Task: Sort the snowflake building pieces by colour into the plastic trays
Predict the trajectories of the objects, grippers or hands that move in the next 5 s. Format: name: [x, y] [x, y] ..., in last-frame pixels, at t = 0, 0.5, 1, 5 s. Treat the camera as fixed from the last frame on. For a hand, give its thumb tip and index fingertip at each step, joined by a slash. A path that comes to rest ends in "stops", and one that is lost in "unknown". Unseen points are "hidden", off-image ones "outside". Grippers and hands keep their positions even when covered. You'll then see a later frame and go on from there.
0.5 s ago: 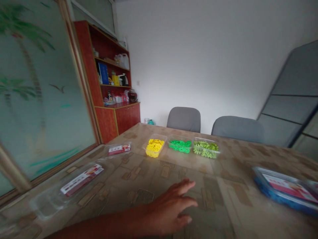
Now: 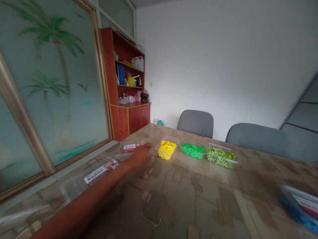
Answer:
clear lid with maroon and white label: [101, 172] [101, 172] [101, 172] [157, 217]

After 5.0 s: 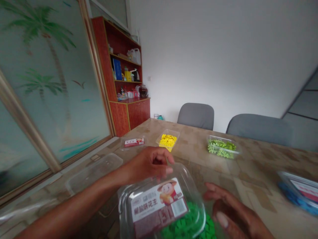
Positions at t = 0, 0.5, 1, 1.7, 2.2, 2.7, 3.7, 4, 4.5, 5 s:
clear tray of dark green pieces: hidden [187, 222] [187, 219] [188, 219] [190, 222] [191, 228] [191, 209] [190, 209] [190, 199] [190, 192]
clear lid with maroon and white label: [159, 206] [187, 216] [188, 214] [189, 211] [190, 215] [190, 217] [191, 202] [190, 202] [190, 193] [190, 187]
left hand: [174, 171]/[172, 167] [176, 175]/[176, 169] [170, 183]/[165, 187] [171, 183]/[163, 187] outside/[189, 192] outside/[190, 195] outside/[186, 195] outside/[183, 184] [172, 203]/[169, 171] [171, 187]/[166, 185]

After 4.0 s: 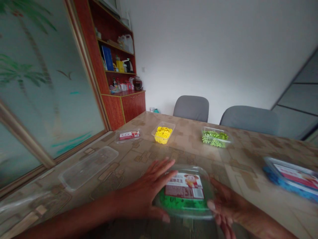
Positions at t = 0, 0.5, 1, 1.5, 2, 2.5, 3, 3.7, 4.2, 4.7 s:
clear tray of dark green pieces: [184, 193] [184, 184] [184, 178] stops
clear lid with maroon and white label: [184, 187] [184, 178] [184, 173] stops
left hand: [169, 219]/[177, 171] [167, 188]/[164, 160] [166, 174]/[162, 173] [166, 176]/[161, 178] [175, 194]/[178, 155] [177, 196]/[183, 157] [173, 196]/[179, 160] [176, 196]/[182, 165] [164, 172]/[162, 161] [165, 176]/[161, 174]
right hand: [209, 200]/[205, 177] [207, 188]/[206, 171] [205, 184]/[205, 168] [205, 183]/[204, 171] [195, 189]/[194, 158] [188, 199]/[185, 160] [189, 200]/[185, 161] [188, 200]/[183, 164] [208, 177]/[206, 168] unknown

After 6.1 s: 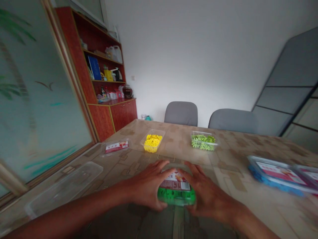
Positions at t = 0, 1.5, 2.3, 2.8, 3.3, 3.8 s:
clear tray of dark green pieces: [177, 188] [305, 221] [276, 192] [276, 192] [276, 192] hidden
clear lid with maroon and white label: [177, 181] [302, 208] [276, 188] [276, 188] [276, 188] hidden
left hand: [162, 213]/[176, 171] outside/[291, 208] [183, 213]/[194, 208] [174, 205]/[187, 202] [179, 206]/[192, 199] [194, 178]/[195, 158]
right hand: [191, 214]/[177, 171] [313, 238]/[310, 207] [250, 197]/[240, 173] [213, 141]/[216, 139] [198, 141]/[198, 133] [202, 148]/[201, 132]

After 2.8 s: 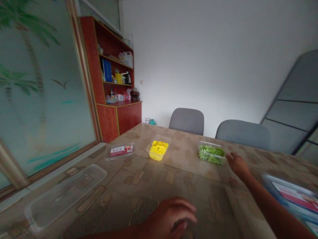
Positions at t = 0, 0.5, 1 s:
left hand: [183, 226]/[198, 226] [189, 228]/[203, 221] [204, 196]/[206, 173]
right hand: [223, 154]/[226, 152] [206, 152]/[206, 144] [211, 160]/[209, 142]

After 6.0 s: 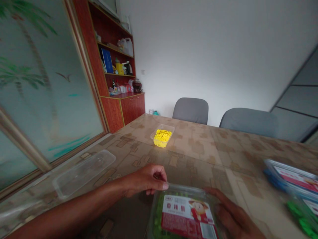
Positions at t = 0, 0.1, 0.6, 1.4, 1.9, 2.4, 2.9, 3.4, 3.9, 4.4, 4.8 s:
clear tray of lime green pieces: [184, 220] [186, 221] [193, 215] [195, 211] [194, 209] [192, 210] [192, 210] [193, 208] [193, 208] [193, 207] [192, 204]
clear lid with red and white label: [187, 215] [189, 215] [194, 209] [195, 206] [195, 204] [193, 204] [193, 205] [193, 203] [194, 203] [194, 202] [193, 199]
left hand: [169, 187]/[164, 183] [170, 188]/[164, 184] [173, 180]/[167, 182] [173, 190]/[168, 183] [173, 189]/[175, 169] outside/[184, 181] outside/[186, 184] [178, 238]/[179, 173] outside/[178, 173] [179, 233]/[181, 175] [178, 228]/[181, 172]

